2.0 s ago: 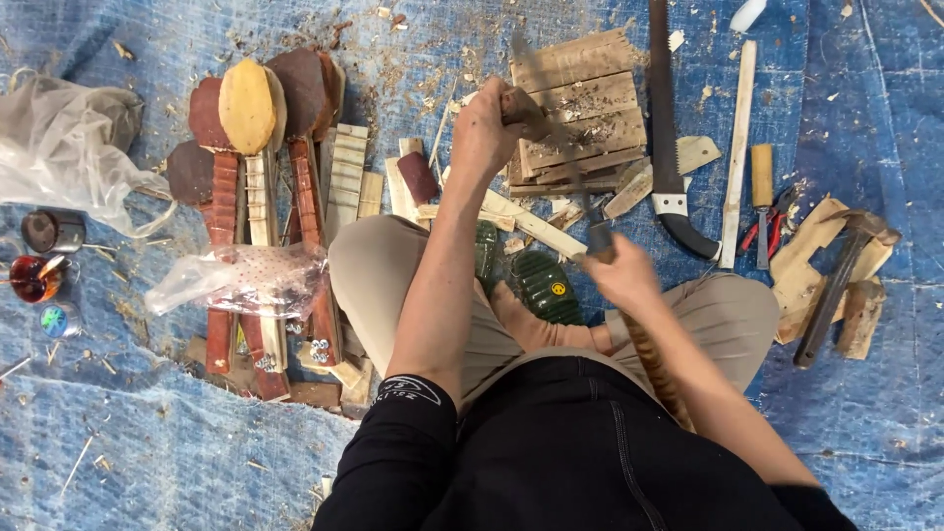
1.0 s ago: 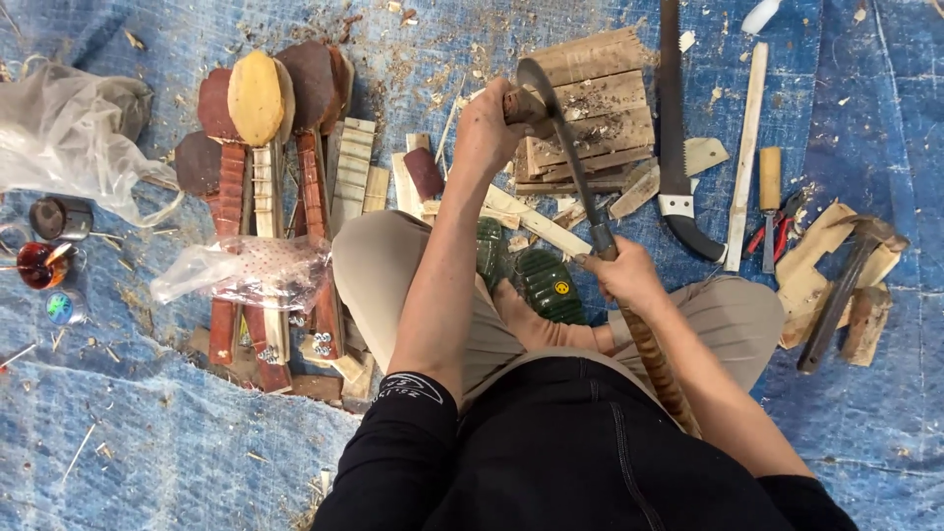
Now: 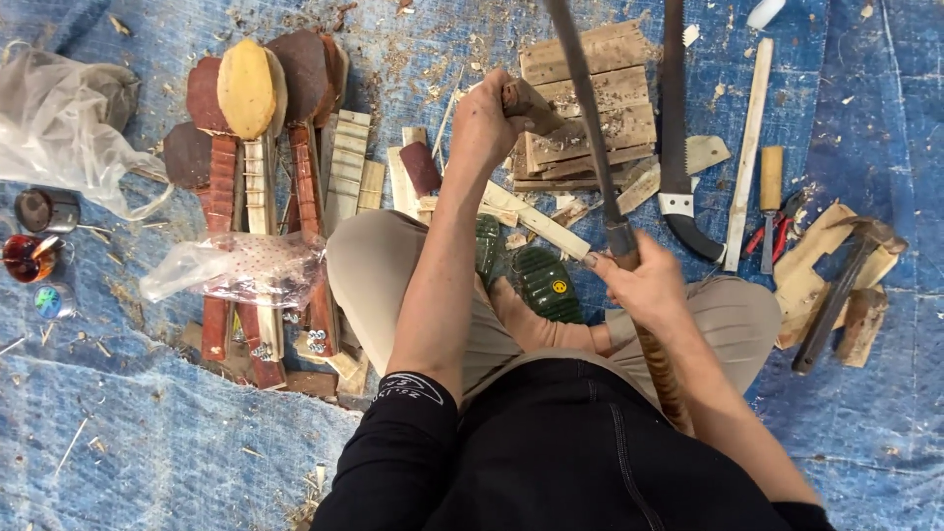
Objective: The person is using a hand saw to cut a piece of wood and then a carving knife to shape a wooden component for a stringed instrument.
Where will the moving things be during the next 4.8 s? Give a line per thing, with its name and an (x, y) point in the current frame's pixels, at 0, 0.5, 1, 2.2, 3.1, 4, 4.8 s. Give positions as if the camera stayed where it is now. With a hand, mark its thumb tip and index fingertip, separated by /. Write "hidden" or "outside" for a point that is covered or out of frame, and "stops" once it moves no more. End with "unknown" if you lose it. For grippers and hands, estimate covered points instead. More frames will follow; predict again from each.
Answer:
long curved knife with wooden handle: (621, 239) (608, 239) (603, 239) (620, 240) (600, 240) stops
right hand: (589, 263)/(611, 261) (578, 259)/(606, 264) (585, 262)/(600, 263) (589, 265)/(609, 263) (584, 263)/(597, 265) stops

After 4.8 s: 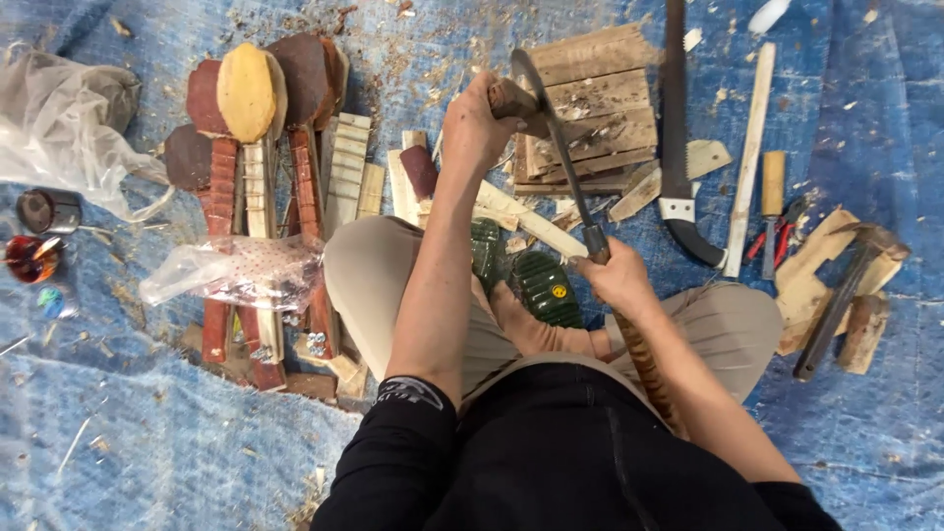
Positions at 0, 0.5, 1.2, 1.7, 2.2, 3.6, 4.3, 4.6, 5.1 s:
long curved knife with wooden handle: (594, 239) (613, 245) (614, 235) (598, 235) (593, 241) (599, 234) (612, 237) (594, 242) (595, 244)

